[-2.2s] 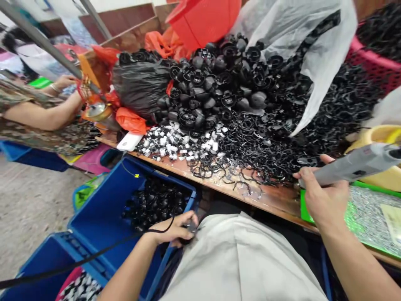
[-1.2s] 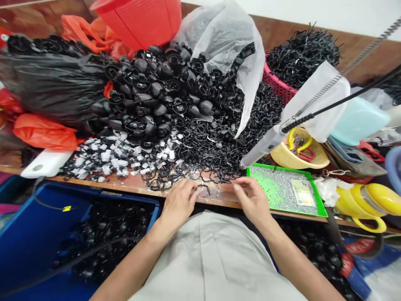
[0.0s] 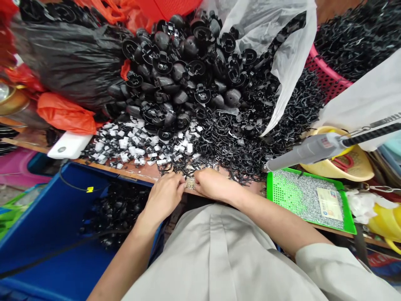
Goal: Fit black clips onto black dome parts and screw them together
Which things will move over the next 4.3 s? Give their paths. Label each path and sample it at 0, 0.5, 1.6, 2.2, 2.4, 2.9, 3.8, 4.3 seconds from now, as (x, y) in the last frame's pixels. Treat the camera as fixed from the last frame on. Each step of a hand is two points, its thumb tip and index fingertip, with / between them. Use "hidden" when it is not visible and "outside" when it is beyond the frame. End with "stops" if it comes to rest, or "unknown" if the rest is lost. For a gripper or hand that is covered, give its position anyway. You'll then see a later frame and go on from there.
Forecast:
small white and black insert: hidden hidden (210, 167) (227, 171) (227, 170) (221, 164) (232, 170) (227, 171)
curved black clip: hidden hidden (231, 177) (231, 171) (232, 169) (238, 167) (241, 171) (233, 173)
left hand: (182, 184)/(183, 186) (183, 180)/(184, 182) (212, 171)/(207, 163) (226, 171)/(224, 167) (228, 174)/(224, 173) (223, 172)/(222, 162) (230, 175)/(228, 165) (225, 177)/(229, 168)
right hand: (194, 186)/(199, 186) (198, 185)/(198, 186) (234, 180)/(229, 179) (233, 172)/(231, 174) (234, 172)/(232, 172) (239, 170)/(237, 169) (238, 168)/(236, 169) (236, 174)/(237, 178)

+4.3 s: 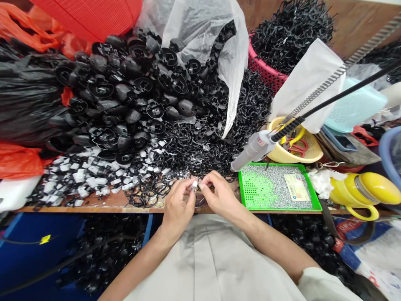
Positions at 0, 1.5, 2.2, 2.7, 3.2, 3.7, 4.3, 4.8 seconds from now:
black plastic dome: hidden (141, 148) (197, 212) (193, 214) (196, 226) (181, 192) (190, 208) (179, 217)
small white and black insert: (194, 185) (202, 183) (201, 213) (198, 212) (196, 220) (176, 186) hidden hidden
curved black clip: (200, 186) (211, 185) hidden hidden hidden hidden hidden hidden
left hand: (193, 192)/(196, 181) (155, 160)/(152, 161) (200, 215)/(203, 201) (192, 212)/(195, 203) (199, 222)/(203, 208) (185, 192)/(180, 182) (195, 210)/(193, 201) (184, 214)/(180, 208)
right hand: (203, 186)/(204, 190) (200, 191)/(204, 181) (201, 226)/(200, 211) (199, 223)/(200, 208) (202, 227)/(197, 211) (210, 203)/(208, 192) (198, 217)/(194, 204) (190, 198)/(188, 194)

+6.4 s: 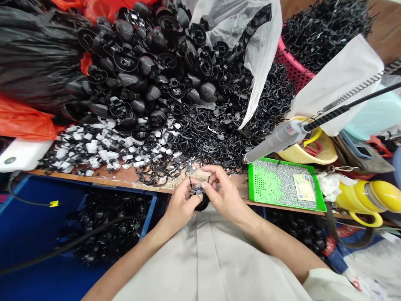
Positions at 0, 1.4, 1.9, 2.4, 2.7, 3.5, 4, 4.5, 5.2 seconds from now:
black plastic dome: (200, 198) (201, 187) (199, 187) (188, 190) (187, 195) (183, 191) (208, 203) (205, 186) (205, 192)
curved black clip: (193, 184) (192, 178) (188, 177) (179, 178) (177, 184) (174, 182) (204, 188) (197, 173) hidden
left hand: (202, 193)/(201, 189) (197, 178)/(199, 177) (196, 174)/(195, 175) (185, 177)/(187, 179) (184, 182)/(184, 183) (181, 181)/(181, 181) (210, 187)/(208, 191) (205, 174)/(203, 177) (198, 172)/(208, 179)
right hand: (206, 186)/(204, 171) (212, 177)/(209, 176) (204, 180)/(204, 182) (212, 153)/(207, 143) (225, 128)/(217, 118) (220, 161)/(216, 152) (223, 162)/(219, 154) (219, 187)/(217, 185) (223, 187)/(224, 172)

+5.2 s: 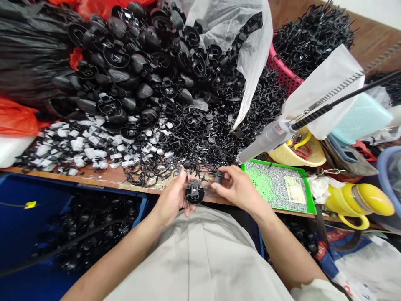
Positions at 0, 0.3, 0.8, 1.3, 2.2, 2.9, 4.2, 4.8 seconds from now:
gray electric screwdriver: (266, 140) (266, 140) (266, 140) (266, 140) (266, 140) (270, 152) (293, 164) (346, 165)
black plastic dome: (194, 193) (198, 194) (194, 191) (195, 193) (218, 184) (228, 183) (223, 187) (240, 192)
small black plastic cover: (219, 177) (200, 189) (194, 188) (196, 189) (217, 178) (225, 178) hidden hidden
left hand: (187, 173)/(198, 180) (191, 175)/(202, 181) (200, 196)/(198, 176) (203, 197)/(204, 180) (223, 184)/(218, 172) (234, 181)/(224, 175) (232, 182)/(224, 179) (245, 182)/(236, 181)
right hand: (214, 188)/(215, 173) (199, 206)/(196, 180) (209, 188)/(205, 181) (202, 189)/(199, 184) (267, 164)/(259, 163) (247, 165)/(251, 155) (246, 170)/(251, 163) (292, 165)/(292, 158)

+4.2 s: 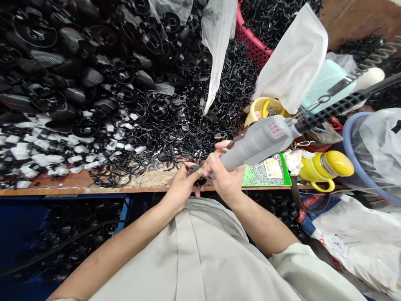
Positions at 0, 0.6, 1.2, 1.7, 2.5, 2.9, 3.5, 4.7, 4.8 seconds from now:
gray electric screwdriver: (254, 144) (304, 138) (283, 142) (304, 144) (293, 134) (285, 136) (300, 137) (237, 140) (233, 136)
black plastic dome: (197, 177) (215, 179) (220, 179) (219, 180) (218, 182) (218, 178) (217, 175) hidden hidden
left hand: (205, 171)/(198, 169) (218, 168)/(212, 169) (222, 166)/(218, 170) (220, 166)/(217, 171) (219, 168)/(218, 172) (225, 171)/(217, 170) (228, 180)/(219, 171) (95, 247)/(89, 244) (102, 251)/(99, 243)
right hand: (210, 156)/(218, 149) (257, 145)/(260, 138) (252, 147)/(256, 143) (261, 148)/(264, 140) (253, 144)/(255, 138) (254, 143)/(257, 140) (255, 144)/(252, 141) (203, 153)/(211, 144) (200, 152)/(209, 141)

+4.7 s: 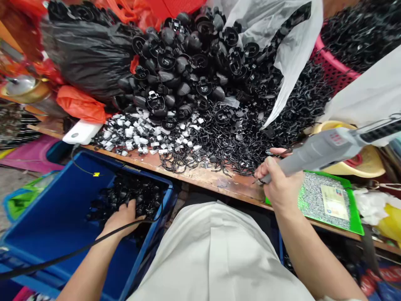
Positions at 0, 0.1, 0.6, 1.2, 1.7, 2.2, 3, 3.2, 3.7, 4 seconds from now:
gray electric screwdriver: (310, 155) (304, 149) (298, 139) stops
small white and black insert: hidden hidden hidden hidden (166, 154) (200, 155) (233, 164) stops
curved black clip: hidden hidden hidden hidden hidden (219, 166) (238, 161) (246, 164) (235, 165) (237, 165)
left hand: (156, 210)/(149, 206) (159, 215)/(154, 208) (194, 176)/(194, 177) (160, 158)/(157, 152) (170, 155)/(170, 151) (201, 154)/(198, 157) (234, 172)/(234, 165) (233, 171)/(230, 162) (230, 171)/(228, 163) (235, 170)/(234, 164)
right hand: (268, 159)/(274, 152) (263, 157)/(271, 149) (270, 169)/(281, 163) (199, 176)/(198, 178) (199, 177)/(197, 175) (224, 168)/(220, 165) (242, 164)/(238, 164) (241, 160)/(237, 160) (237, 164)/(236, 167) (236, 167)/(232, 162)

